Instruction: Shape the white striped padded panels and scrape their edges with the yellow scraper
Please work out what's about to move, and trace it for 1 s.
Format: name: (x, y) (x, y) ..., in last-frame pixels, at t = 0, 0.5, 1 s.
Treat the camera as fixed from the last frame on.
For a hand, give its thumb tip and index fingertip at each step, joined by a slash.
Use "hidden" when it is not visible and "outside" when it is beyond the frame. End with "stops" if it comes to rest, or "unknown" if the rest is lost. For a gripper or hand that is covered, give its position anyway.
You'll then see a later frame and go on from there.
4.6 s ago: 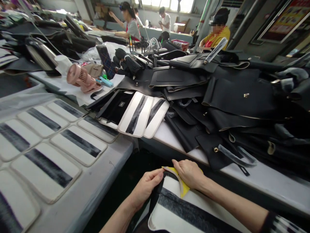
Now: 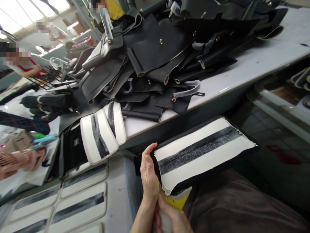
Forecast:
yellow scraper: (172, 208) (172, 215) (172, 222)
left hand: (147, 156)/(154, 146) (147, 157)/(154, 149) (146, 161)/(152, 153)

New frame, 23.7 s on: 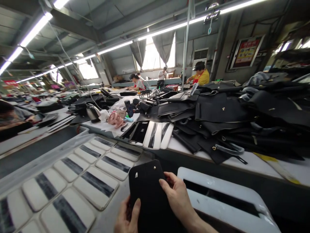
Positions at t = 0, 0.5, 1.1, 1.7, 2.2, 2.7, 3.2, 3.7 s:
black leather bag with white striped padded bottom: (156, 204) (160, 216) (157, 229) outside (149, 229) (147, 228) (155, 224) (162, 216)
black base panel with metal studs: (150, 201) (155, 209) (150, 220) (143, 232) outside outside (152, 217) (159, 211)
left hand: (138, 199)/(133, 194) (143, 196)/(138, 199) (135, 203)/(131, 203) (125, 208)/(125, 209) unknown
right hand: (160, 177)/(158, 175) (164, 184)/(164, 184) (161, 205)/(161, 199) (163, 216)/(156, 210) outside/(141, 224) (148, 227)/(148, 228) (165, 198)/(168, 208) (168, 189)/(173, 197)

